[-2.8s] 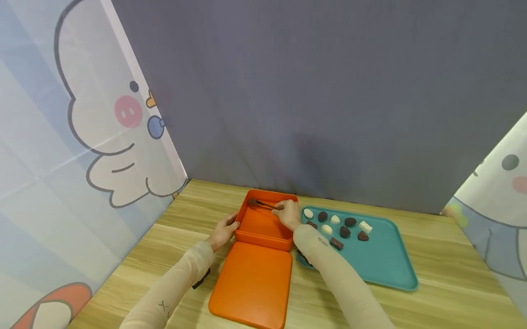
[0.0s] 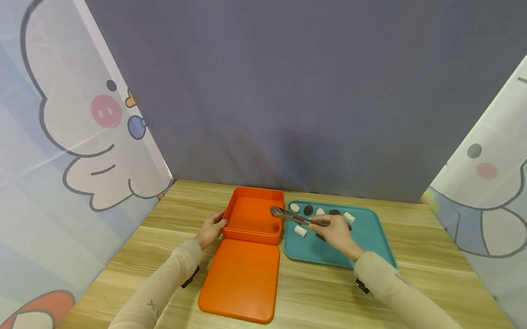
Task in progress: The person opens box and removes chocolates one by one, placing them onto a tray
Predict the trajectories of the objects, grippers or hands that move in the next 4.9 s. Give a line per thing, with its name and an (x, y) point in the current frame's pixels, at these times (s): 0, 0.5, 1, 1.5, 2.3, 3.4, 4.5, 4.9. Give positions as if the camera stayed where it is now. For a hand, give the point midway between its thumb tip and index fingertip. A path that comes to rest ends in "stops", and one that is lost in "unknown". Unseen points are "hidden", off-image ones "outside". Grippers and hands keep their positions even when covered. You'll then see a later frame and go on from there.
metal tongs: (298, 218) (313, 223) (326, 227) (344, 232) (364, 243) (367, 245) (379, 243) (394, 240)
oval brown chocolate: (275, 212) (289, 216) (300, 217) (318, 222) (337, 231) (340, 234) stops
right hand: (310, 228) (325, 233) (340, 236) (357, 241) (379, 255) (381, 259) (398, 259) (411, 256)

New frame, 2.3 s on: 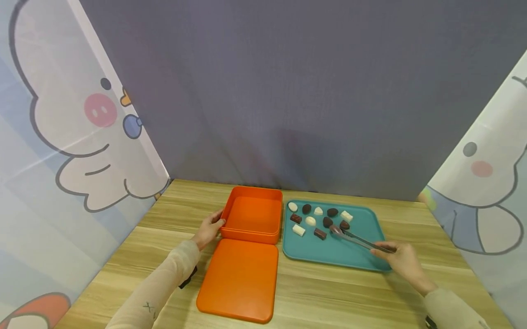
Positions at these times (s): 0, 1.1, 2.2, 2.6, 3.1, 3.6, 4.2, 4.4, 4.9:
metal tongs: (362, 241) (365, 244) (377, 242) (392, 239) (413, 236) (415, 241) (413, 241) stops
right hand: (377, 253) (380, 258) (396, 257) (408, 254) (427, 251) (430, 253) (426, 253) stops

